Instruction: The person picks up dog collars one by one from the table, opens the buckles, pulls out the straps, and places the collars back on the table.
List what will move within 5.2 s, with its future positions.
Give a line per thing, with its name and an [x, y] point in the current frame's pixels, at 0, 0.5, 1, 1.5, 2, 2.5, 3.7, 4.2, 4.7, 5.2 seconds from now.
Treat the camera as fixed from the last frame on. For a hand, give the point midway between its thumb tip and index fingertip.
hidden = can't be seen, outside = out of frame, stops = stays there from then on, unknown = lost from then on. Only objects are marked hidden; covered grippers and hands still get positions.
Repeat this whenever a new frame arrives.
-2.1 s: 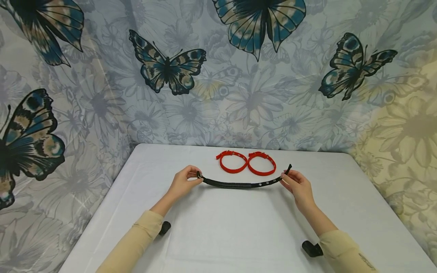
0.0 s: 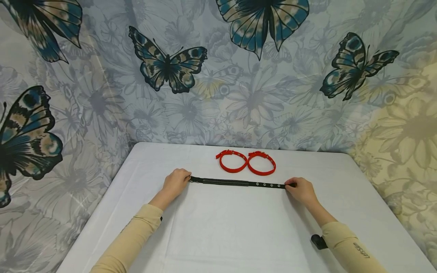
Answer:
left hand: [196, 177] [195, 180] [197, 181] [209, 178] [219, 173] [226, 166] [228, 162] [227, 163] [226, 164] [226, 168]
right hand: [293, 187] [293, 187] [292, 186] [279, 184] [261, 177] [253, 169] [249, 166] [248, 167] [250, 167] [252, 170]

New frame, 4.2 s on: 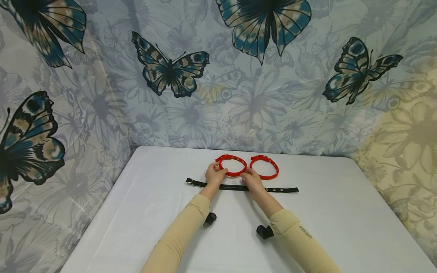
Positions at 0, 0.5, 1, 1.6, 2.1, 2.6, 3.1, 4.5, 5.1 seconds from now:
red dog collar: [233, 165] [232, 166] [234, 169] [237, 173] [235, 182] [236, 195] [237, 206] stops
left hand: [229, 167] [228, 168] [228, 172] [230, 181] [230, 192] [229, 204] [228, 213] stops
right hand: [250, 171] [252, 171] [254, 174] [255, 181] [253, 191] [252, 205] [252, 216] [256, 215] [256, 215]

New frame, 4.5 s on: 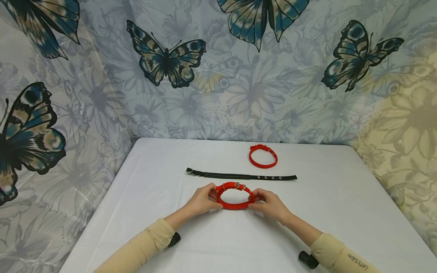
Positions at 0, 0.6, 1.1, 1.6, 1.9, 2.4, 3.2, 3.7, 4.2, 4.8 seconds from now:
right hand: [255, 203] [255, 203] [255, 201] [256, 198] [256, 198] [256, 199] [253, 196] stops

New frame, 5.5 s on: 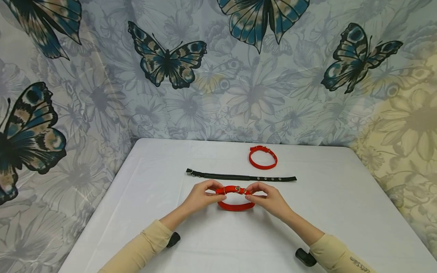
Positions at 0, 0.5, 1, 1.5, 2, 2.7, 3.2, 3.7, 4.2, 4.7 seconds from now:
right hand: [252, 195] [249, 193] [249, 194] [249, 193] [241, 194] [240, 194] [241, 193] [241, 192] [237, 195] [238, 190]

